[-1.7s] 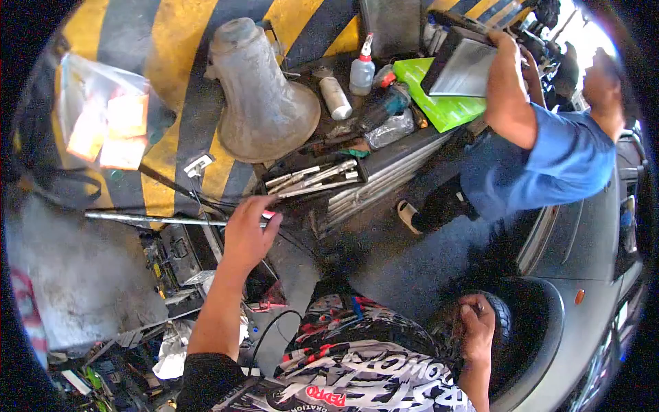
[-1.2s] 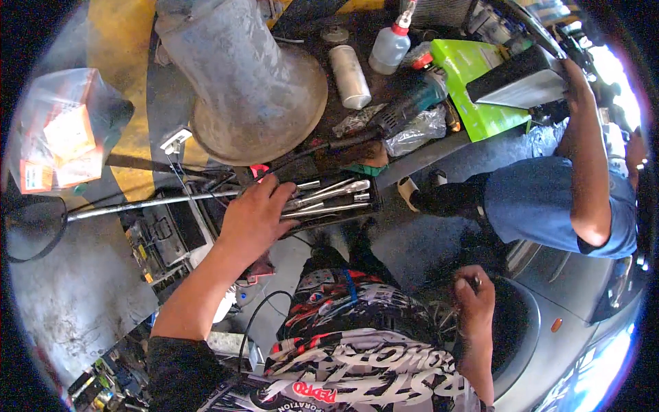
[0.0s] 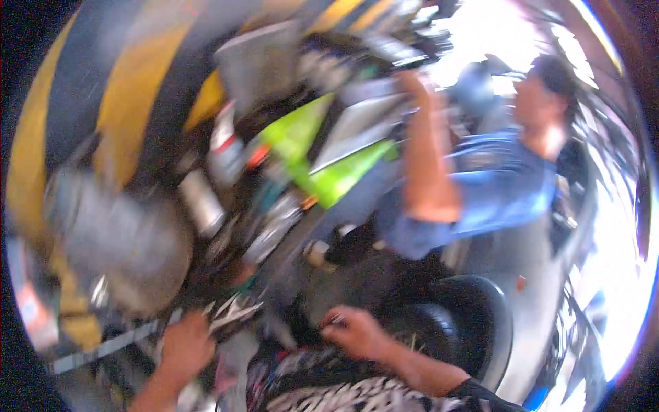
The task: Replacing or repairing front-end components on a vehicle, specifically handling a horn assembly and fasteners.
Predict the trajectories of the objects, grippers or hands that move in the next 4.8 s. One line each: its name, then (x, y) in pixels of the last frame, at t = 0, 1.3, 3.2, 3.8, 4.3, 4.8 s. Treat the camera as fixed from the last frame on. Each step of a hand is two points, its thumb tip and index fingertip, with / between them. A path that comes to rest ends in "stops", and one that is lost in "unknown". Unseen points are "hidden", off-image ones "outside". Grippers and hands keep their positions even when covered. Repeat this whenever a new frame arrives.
chrome ratchet and extension bars bunch: (229, 312) (150, 341) (163, 334) (170, 327) (191, 276) hidden
small metal bolt: (335, 321) hidden hidden (313, 333) (345, 407) hidden
left hand: (209, 341)/(200, 323) (178, 365)/(171, 362) (188, 354)/(183, 348) (180, 353)/(170, 346) (184, 300)/(179, 273) (217, 268)/(209, 247)
right hand: (324, 331)/(325, 322) (225, 336)/(222, 325) (202, 334)/(205, 320) (309, 339)/(313, 330) (341, 408)/(341, 408) outside

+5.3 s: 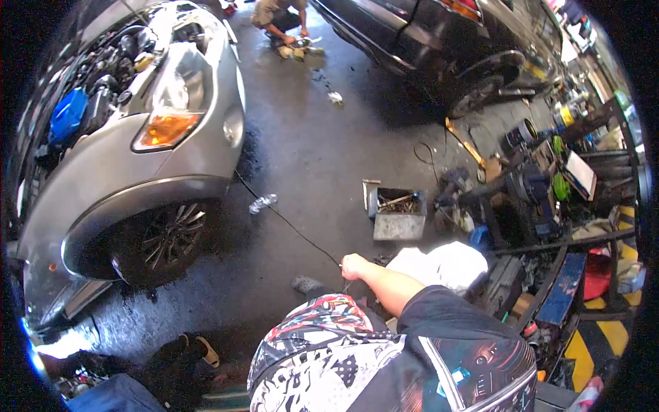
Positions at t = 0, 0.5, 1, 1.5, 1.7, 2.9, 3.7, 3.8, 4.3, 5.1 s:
left hand: outside (198, 410)/(184, 404) outside outside outside outside outside outside outside outside
right hand: (346, 273)/(349, 273) (347, 286)/(351, 284) (333, 273)/(337, 267) (310, 219)/(311, 215) (265, 228)/(261, 225) outside outside outside outside outside

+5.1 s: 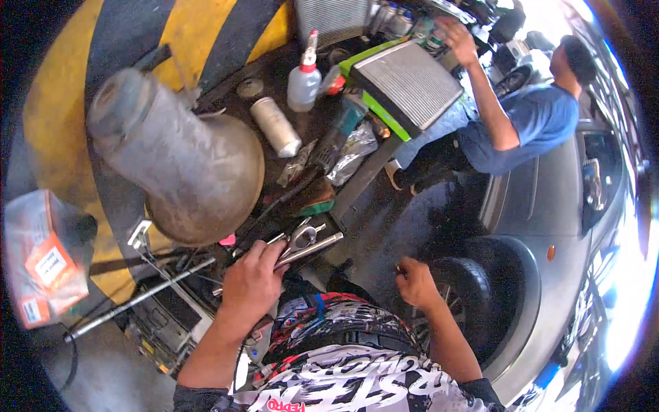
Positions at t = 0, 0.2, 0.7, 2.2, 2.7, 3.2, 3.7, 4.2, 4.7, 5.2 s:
chrome ratchet and extension bars bunch: (300, 248) (303, 229) (307, 224) hidden hidden hidden hidden hidden hidden hidden
small metal bolt: (399, 271) (403, 291) hidden hidden hidden hidden hidden hidden hidden hidden
left hand: (282, 267)/(280, 246) (287, 253)/(290, 223) (303, 250)/(297, 207) (488, 231)/(498, 223) (538, 271)/(547, 266) (572, 308)/(580, 301) (571, 310)/(577, 302) (578, 311)/(578, 311) (580, 306)/(578, 308) (581, 296)/(580, 298)
right hand: (402, 276)/(402, 268) (402, 295)/(405, 292) (404, 329)/(406, 325) (375, 327)/(369, 329) (404, 349)/(397, 349) (405, 360)/(398, 358) (405, 359)/(399, 358) (409, 355)/(399, 356) (412, 350)/(401, 351) (372, 332)/(359, 331)

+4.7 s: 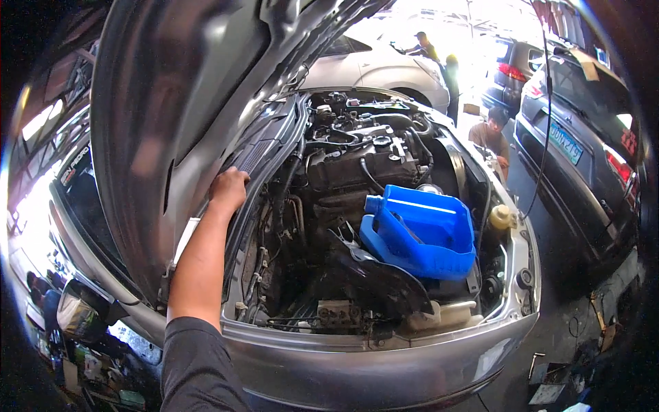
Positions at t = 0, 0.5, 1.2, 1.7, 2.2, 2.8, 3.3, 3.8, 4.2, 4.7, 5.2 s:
small metal bolt: hidden hidden outside outside (546, 401) (577, 357) (578, 284) (567, 230) (546, 217) (517, 201) (490, 191)
left hand: (236, 182)/(243, 180) (219, 200)/(225, 194) (234, 203)/(233, 177) (527, 304)/(533, 269) (568, 372)/(567, 359) (577, 285)/(574, 280) (531, 203)/(528, 201) (495, 175)/(480, 183) (501, 183)/(486, 195) (503, 192)/(494, 197) (497, 200)/(490, 206)
right hand: outside outside outside outside outside (575, 360)/(574, 363) (577, 297)/(576, 299) (570, 235)/(570, 236) (551, 228)/(550, 229) (521, 202)/(520, 203) (497, 191)/(497, 191)

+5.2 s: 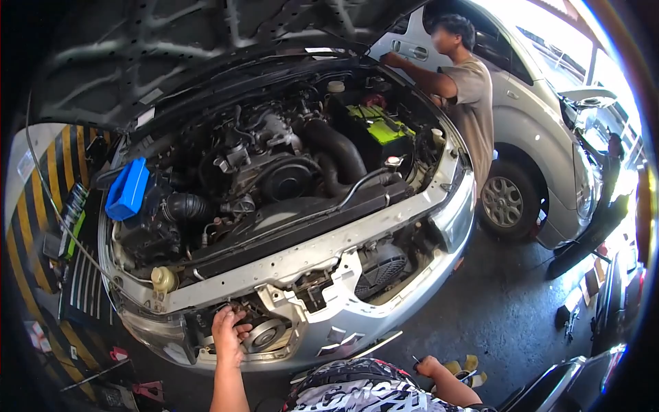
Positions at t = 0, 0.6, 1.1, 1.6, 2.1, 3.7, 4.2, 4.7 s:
small metal bolt: (416, 359) (427, 341) (430, 328) (459, 252) hidden (389, 300) (437, 257) (454, 206)
left hand: (233, 313)/(235, 307) (219, 296)/(237, 282) (218, 298)/(231, 284) (218, 300)/(234, 284) (221, 293)/(239, 276) (219, 293)/(245, 278) (217, 292)/(234, 286) (213, 295)/(221, 292)
right hand: (416, 371)/(420, 371) (428, 353)/(432, 353) (432, 337)/(434, 338) (452, 260)/(447, 260) (445, 273)/(441, 273) (382, 313)/(380, 309) (430, 267)/(427, 264) (448, 208)/(448, 205)

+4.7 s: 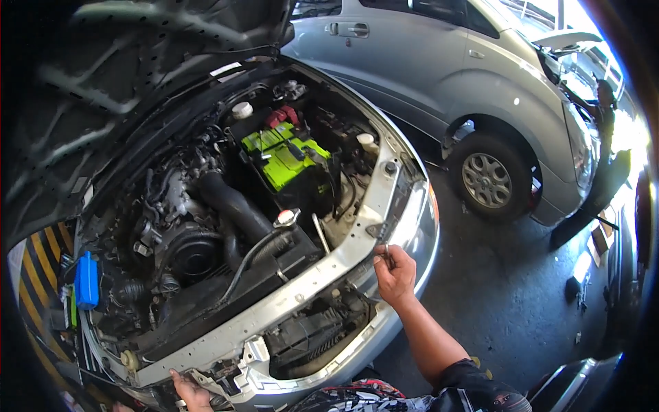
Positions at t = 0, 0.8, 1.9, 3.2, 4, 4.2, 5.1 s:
small metal bolt: (387, 253) (381, 251) (375, 248) outside outside outside outside
small dark fastener: hidden hidden hidden (80, 344) (87, 361) (90, 367) (76, 342)
left hand: (169, 370)/(178, 363) (173, 371)/(186, 369) (183, 364)/(190, 359) (87, 348)/(83, 347) (88, 357)/(84, 357) (90, 364)/(85, 363) (76, 338)/(75, 336)
right hand: (377, 259)/(377, 252) (374, 250)/(374, 243) (369, 250)/(368, 245) (276, 410)/(275, 400) (268, 410)/(267, 402) (262, 410)/(259, 400) outside

